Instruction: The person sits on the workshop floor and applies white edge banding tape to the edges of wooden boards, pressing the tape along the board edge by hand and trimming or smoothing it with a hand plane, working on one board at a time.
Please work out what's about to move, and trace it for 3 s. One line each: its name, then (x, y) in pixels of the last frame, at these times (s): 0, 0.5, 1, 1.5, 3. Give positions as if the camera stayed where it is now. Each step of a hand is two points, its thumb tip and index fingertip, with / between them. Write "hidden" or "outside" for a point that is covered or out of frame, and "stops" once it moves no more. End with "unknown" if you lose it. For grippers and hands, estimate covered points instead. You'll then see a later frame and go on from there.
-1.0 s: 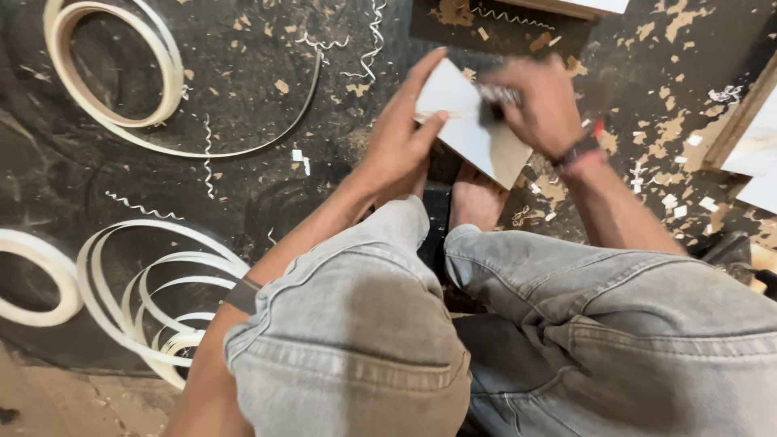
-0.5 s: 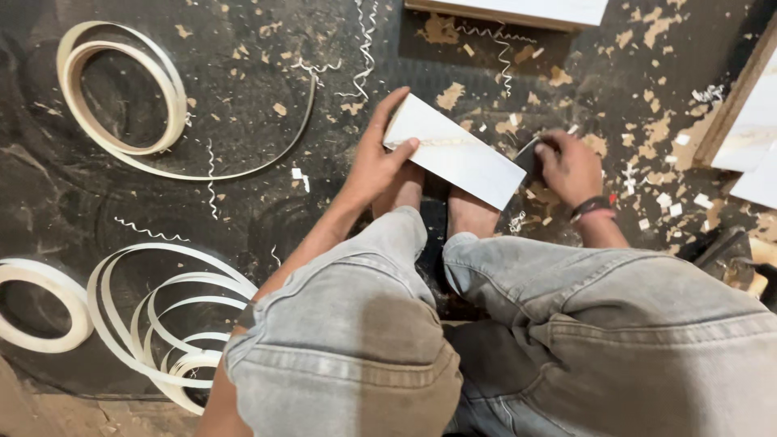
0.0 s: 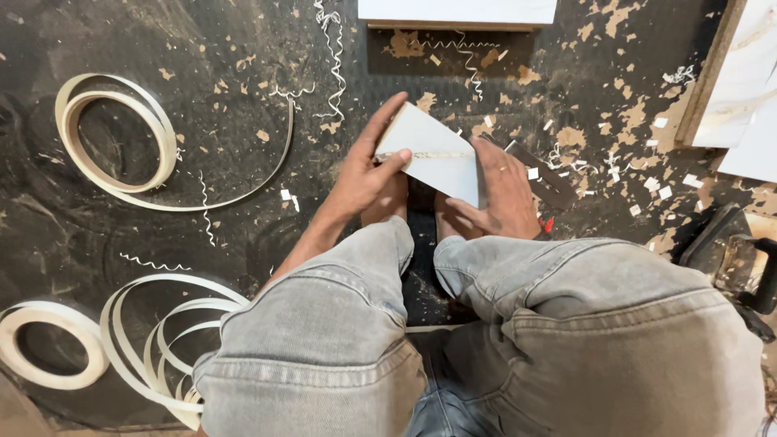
small white marble-patterned board: (431, 152) (438, 160) (443, 164) (446, 163) (747, 47)
white board with raw wooden edge: (456, 12) (456, 12) (456, 12) (456, 12) outside
left hand: (408, 157)/(403, 100) (427, 167)/(426, 110) (412, 149)/(405, 101) (414, 118)/(408, 121) (368, 177)/(371, 158)
right hand: (448, 204)/(472, 138) (433, 201)/(449, 119) (469, 221)/(499, 166) (487, 212)/(514, 157) (498, 41)/(487, 21)

